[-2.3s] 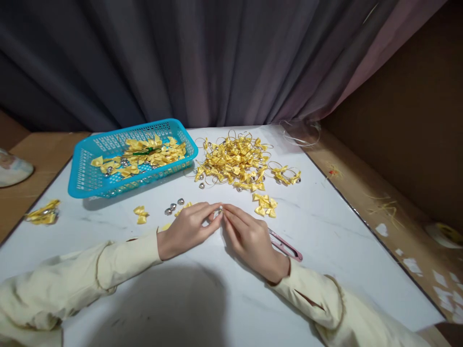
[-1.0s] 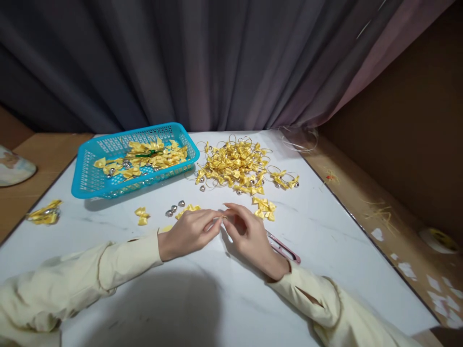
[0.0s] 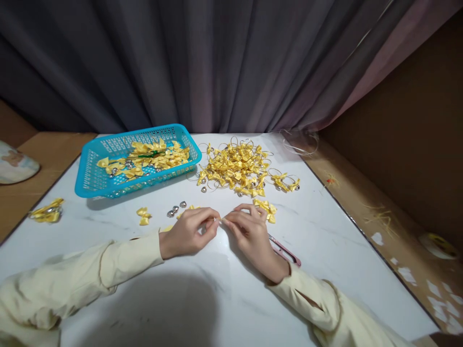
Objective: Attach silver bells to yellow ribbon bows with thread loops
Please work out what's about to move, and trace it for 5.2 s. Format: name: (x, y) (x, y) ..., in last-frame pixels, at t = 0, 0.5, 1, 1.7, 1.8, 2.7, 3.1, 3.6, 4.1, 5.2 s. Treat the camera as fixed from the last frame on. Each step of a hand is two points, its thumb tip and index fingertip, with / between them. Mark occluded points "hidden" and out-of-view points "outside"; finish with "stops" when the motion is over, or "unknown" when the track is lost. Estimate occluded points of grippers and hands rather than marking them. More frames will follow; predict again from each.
yellow ribbon bow with silver bell and thread: (218, 221) (223, 221) (222, 223) (198, 214) (199, 215) (200, 220) (199, 220) (200, 209) (198, 210) (197, 212)
left hand: (217, 222)/(221, 223) (224, 225)/(225, 222) (225, 219)/(224, 225) (201, 205)/(207, 214) (201, 207)/(209, 215) (201, 225)/(203, 228) (203, 221)/(199, 231) (201, 207)/(205, 213) (200, 209)/(205, 213) (199, 212)/(204, 214)
right hand: (227, 219)/(224, 223) (234, 218)/(225, 216) (231, 216)/(223, 219) (208, 212)/(204, 221) (207, 211)/(205, 223) (207, 216)/(211, 230) (206, 214)/(209, 228) (201, 216)/(196, 211) (207, 211)/(205, 218) (205, 213)/(204, 221)

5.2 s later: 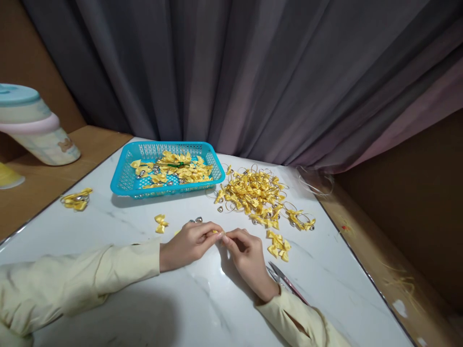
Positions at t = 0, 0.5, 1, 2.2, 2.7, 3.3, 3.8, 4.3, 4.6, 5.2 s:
right hand: (224, 235)/(220, 243) (225, 234)/(219, 232) (230, 236)/(220, 232) (232, 239)/(218, 233) (232, 242)/(218, 234) (232, 241)/(219, 234) (232, 242)/(218, 235) (231, 240)/(219, 236) stops

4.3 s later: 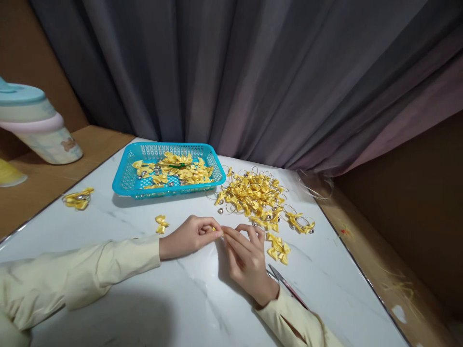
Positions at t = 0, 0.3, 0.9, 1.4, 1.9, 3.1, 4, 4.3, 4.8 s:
yellow ribbon bow with silver bell and thread: (216, 229) (215, 229) (215, 229) (215, 230) (217, 235) (215, 231) (218, 236) (218, 236) (222, 237)
left hand: (222, 234)/(220, 239) (223, 233)/(220, 237) (220, 234)/(220, 231) (219, 233)/(222, 231) (224, 229)/(222, 226) (224, 241)/(220, 239) (227, 232)/(221, 240) (226, 229)/(220, 239) (225, 236)/(226, 242)
right hand: (231, 242)/(219, 237) (230, 240)/(220, 235) (230, 239)/(221, 236) (233, 237)/(226, 231) (221, 243)/(226, 221) (228, 243)/(218, 236) (230, 240)/(222, 236) (233, 243)/(222, 238) (233, 241)/(227, 248)

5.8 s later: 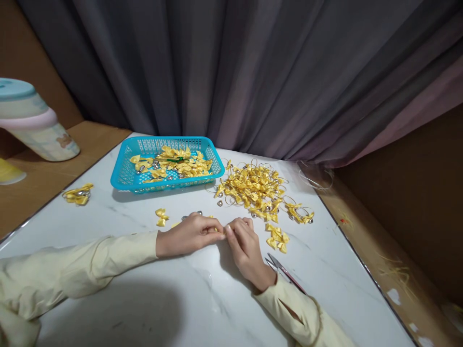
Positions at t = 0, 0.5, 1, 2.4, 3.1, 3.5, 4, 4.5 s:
left hand: (224, 235)/(221, 240) (224, 224)/(221, 229) (222, 224)/(221, 227) (221, 222)/(221, 225) (223, 222)/(220, 228) (222, 221)/(215, 228) (222, 221)/(219, 228) (218, 226)/(220, 220)
right hand: (230, 228)/(226, 239) (221, 230)/(216, 230) (222, 226)/(222, 234) (225, 225)/(218, 223) stops

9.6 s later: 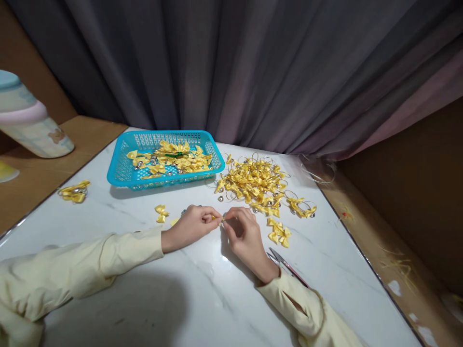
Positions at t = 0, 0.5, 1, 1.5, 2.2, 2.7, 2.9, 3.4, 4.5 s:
left hand: (221, 219)/(221, 223) (219, 220)/(220, 226) (218, 221)/(221, 226) (218, 221)/(223, 222) (219, 221)/(224, 223) (217, 224)/(221, 227) (215, 224)/(219, 226) (223, 225)/(218, 231) (221, 224)/(213, 233)
right hand: (227, 222)/(226, 221) (225, 223)/(223, 223) (226, 223)/(222, 225) (227, 223)/(224, 225) (224, 226)/(222, 217) (225, 227)/(222, 232) (223, 225)/(223, 234) (220, 226)/(220, 234) (219, 230)/(218, 241)

